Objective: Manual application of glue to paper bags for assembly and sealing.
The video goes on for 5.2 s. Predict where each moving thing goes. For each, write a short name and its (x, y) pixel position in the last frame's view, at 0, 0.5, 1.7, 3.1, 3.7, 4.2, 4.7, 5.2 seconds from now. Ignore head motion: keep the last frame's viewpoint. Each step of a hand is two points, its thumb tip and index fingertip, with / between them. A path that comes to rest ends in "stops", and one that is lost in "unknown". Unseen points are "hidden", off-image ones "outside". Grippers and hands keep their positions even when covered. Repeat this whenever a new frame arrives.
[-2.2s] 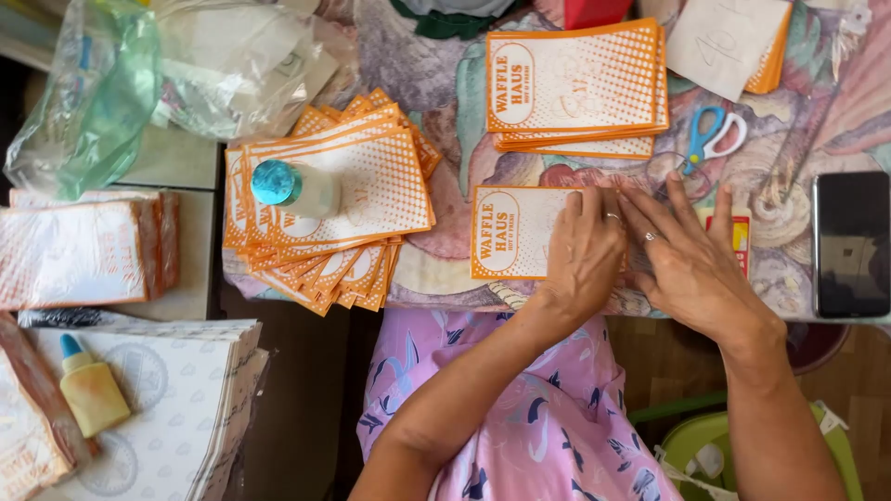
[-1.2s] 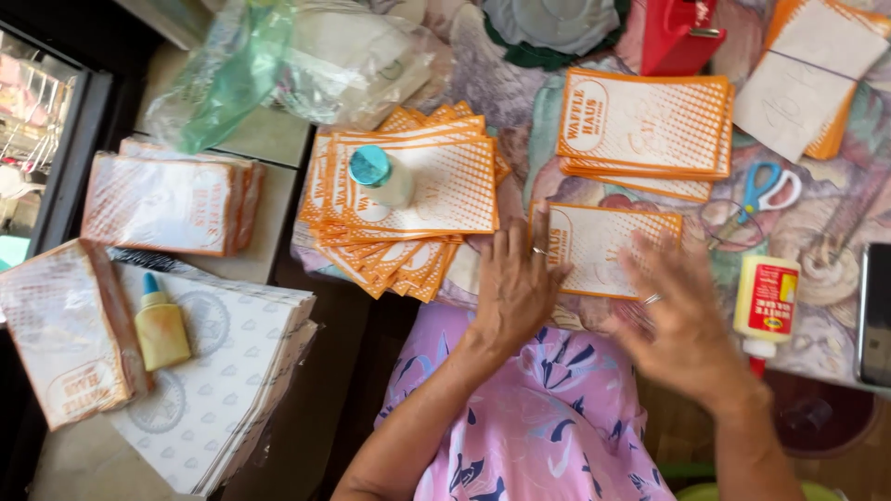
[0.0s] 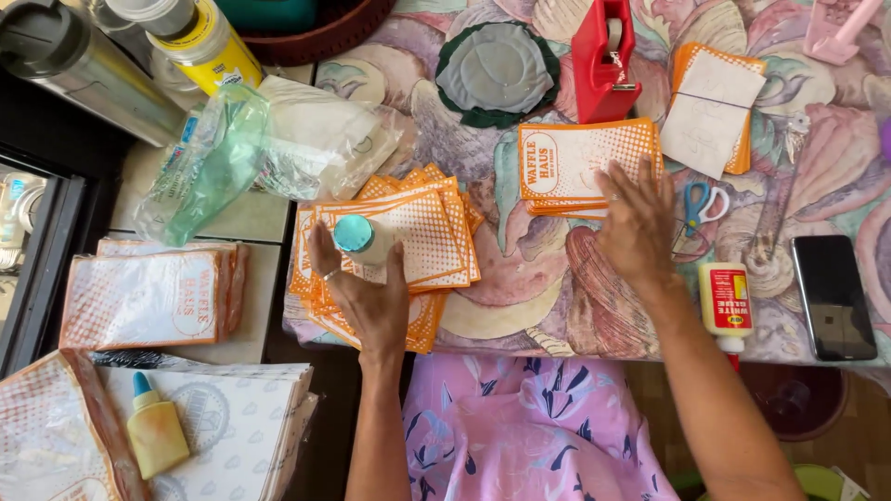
white glue bottle with red nozzle: (725, 302) (725, 302) (725, 302) (725, 302) (717, 308) (709, 290) (707, 275) (739, 331)
orange and white Waffle Haus paper bag: (585, 161) (584, 272) (596, 288) (569, 289) stops
left hand: (392, 245)/(308, 225) (551, 316)/(554, 288) (576, 294)/(572, 290) (617, 305)/(624, 270) (616, 341)/(618, 272) (609, 342)/(610, 253) (604, 353)/(605, 258) (612, 339)/(608, 252)
right hand: (611, 206)/(598, 178) (619, 307)/(599, 304) (666, 317)/(631, 300) (641, 336)/(638, 334) (709, 315)/(725, 293) (686, 298)/(718, 287) (687, 279)/(716, 272) (722, 341)/(752, 332)

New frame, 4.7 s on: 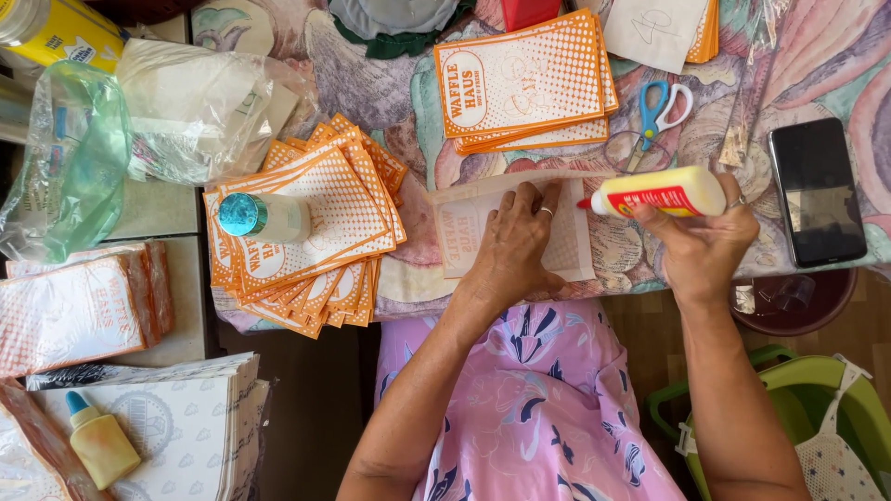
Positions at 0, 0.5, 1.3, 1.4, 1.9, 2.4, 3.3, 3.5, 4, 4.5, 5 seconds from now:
white glue bottle with red nozzle: (660, 195) (698, 254) (579, 267) (551, 268) (651, 232) (680, 226) stops
left hand: (563, 293)/(554, 189) (569, 278)/(555, 182) (533, 219)/(551, 205) (532, 218)/(552, 203) (554, 248)/(559, 244) (481, 291)/(481, 285) (469, 279)/(477, 273) (469, 280)/(476, 274) (481, 290)/(477, 272) (507, 265)/(482, 278) (542, 253)/(473, 187)
right hand: (639, 202)/(672, 189) (682, 266)/(716, 251) (564, 284)/(596, 264) (538, 285)/(568, 263) (648, 244)/(668, 212) (680, 217)/(716, 192) (589, 263)/(579, 262) (589, 263)/(580, 262) (584, 269)/(581, 219) (583, 267)/(572, 190) (583, 273)/(568, 190)

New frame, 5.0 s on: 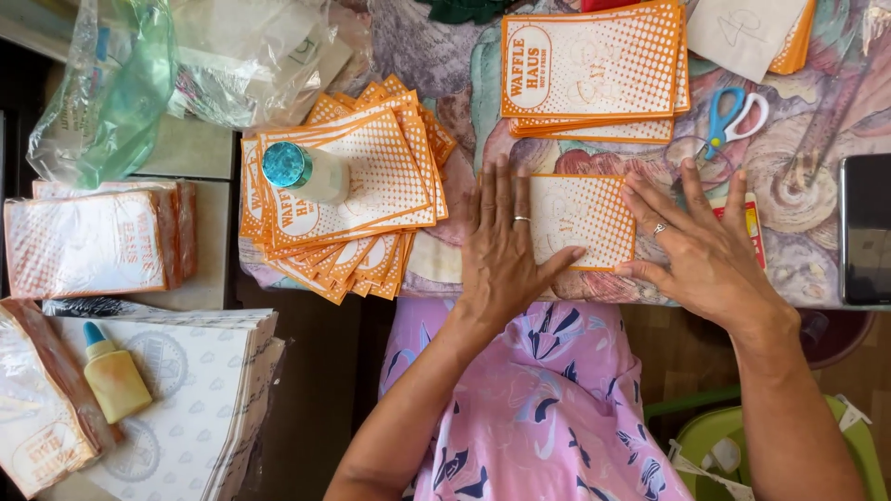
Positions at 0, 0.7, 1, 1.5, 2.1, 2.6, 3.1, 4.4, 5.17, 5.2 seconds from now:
white glue bottle with red nozzle: (742, 234) (742, 234) (742, 234) (742, 234) (742, 234) (742, 234) (742, 234) (714, 227) (721, 226) (721, 226)
small bottle with teal foil cap: (303, 171) (306, 171) (230, 183) (308, 171) stops
orange and white Waffle Haus paper bag: (560, 221) (524, 271) (488, 223) (350, 181) stops
orange and white Waffle Haus paper bag: (589, 64) (589, 64) (589, 64) (589, 64) (576, 202) (576, 204) (578, 208) (544, 208) stops
left hand: (584, 247)/(524, 168) (358, 169)/(241, 162) (250, 174)/(107, 193) (333, 170)/(225, 148) (541, 248)/(544, 237) (557, 246)/(553, 247) (589, 273)/(566, 234) (581, 221)/(625, 184) (623, 247)/(626, 189) (624, 251)/(626, 189)
right hand: (623, 274)/(625, 185) (529, 309)/(502, 280) (512, 260)/(469, 228) (525, 139)/(500, 112) (611, 249)/(587, 239) (689, 261)/(677, 231) (679, 256)/(639, 225) (711, 239)/(744, 192) (631, 265)/(631, 265) (630, 267)/(629, 267)

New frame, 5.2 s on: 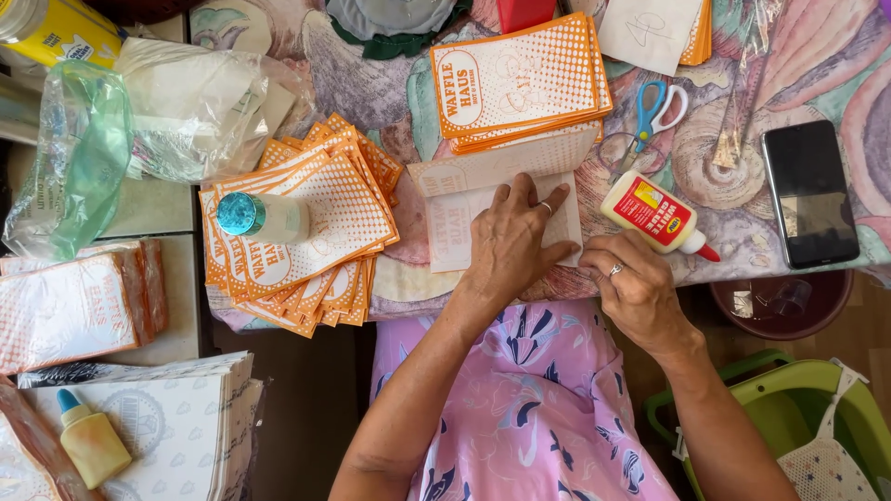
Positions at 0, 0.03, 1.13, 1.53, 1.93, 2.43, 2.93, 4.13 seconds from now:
white glue bottle with red nozzle: (653, 214) (653, 214) (653, 214) (653, 214) (653, 214) (652, 219) (652, 186) (678, 237)
left hand: (570, 245)/(563, 191) (572, 249)/(563, 191) (562, 273)/(562, 190) (562, 274)/(562, 190) (569, 276)/(562, 190) (560, 250)/(545, 178) (560, 269)/(545, 174) (553, 254)/(541, 178)
right hand: (579, 262)/(579, 262) (578, 264)/(578, 264) (578, 255)/(581, 240) (578, 261)/(572, 233) (593, 297)/(583, 282) (649, 241)/(671, 202) (634, 202)/(659, 183) (662, 250)/(694, 231)

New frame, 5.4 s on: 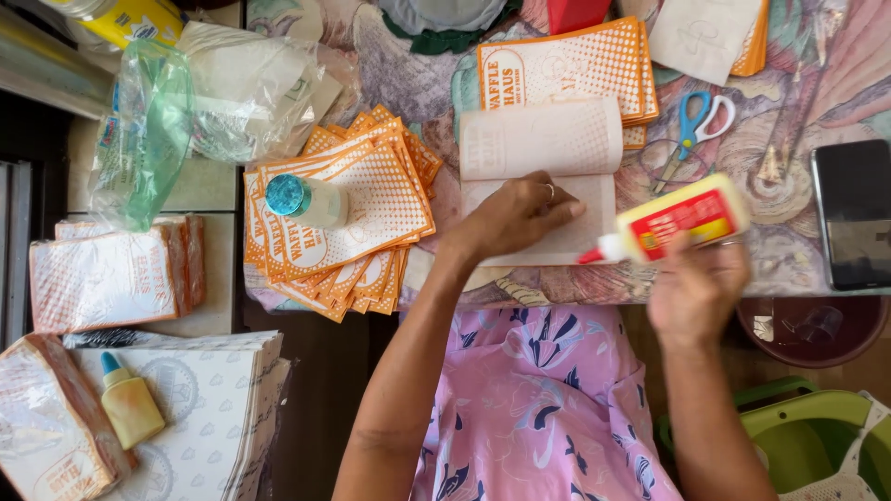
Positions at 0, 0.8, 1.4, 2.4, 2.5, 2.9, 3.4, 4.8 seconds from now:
white glue bottle with red nozzle: (678, 223) (735, 213) stops
orange and white Waffle Haus paper bag: (539, 202) (555, 218) (548, 218) stops
left hand: (580, 209)/(553, 229) (589, 276)/(554, 186) (509, 263)/(511, 265) (490, 266)/(494, 257) (503, 275)/(493, 258) (484, 266)/(495, 257) (487, 268)/(495, 258) (535, 312)/(502, 271)
right hand: (677, 237)/(705, 200) (744, 200)/(764, 183) (616, 259)/(605, 260) (609, 263)/(605, 256) (610, 262)/(605, 257) (612, 261)/(604, 256) (611, 262)/(607, 255) (612, 264)/(611, 185)

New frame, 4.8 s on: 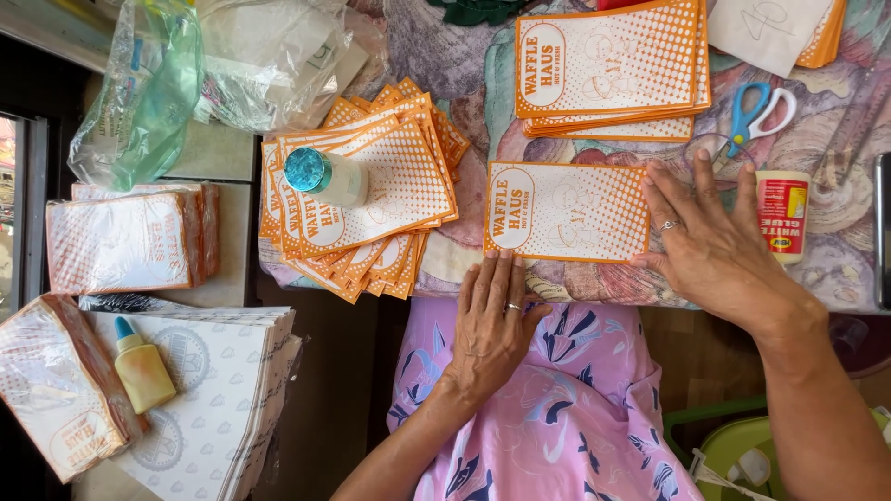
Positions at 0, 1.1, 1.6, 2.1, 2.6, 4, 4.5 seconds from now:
orange and white Waffle Haus paper bag: (568, 212) (568, 212) (567, 211) (565, 217) (187, 232) (335, 196) (335, 196)
orange and white Waffle Haus paper bag: (606, 61) (606, 61) (606, 61) (606, 61) (606, 61) (605, 66) (583, 207)
left hand: (552, 305)/(522, 260) (567, 216)/(493, 172) (579, 234)/(496, 169) (598, 314)/(572, 216) (161, 331)/(151, 318) (421, 241)/(417, 245) (577, 260)/(577, 245)
right hand: (637, 261)/(646, 177) (631, 247)/(656, 162) (587, 317)/(622, 219) (638, 294)/(668, 224) (430, 195)/(423, 149) (658, 116)/(646, 107) (634, 246)/(618, 242)

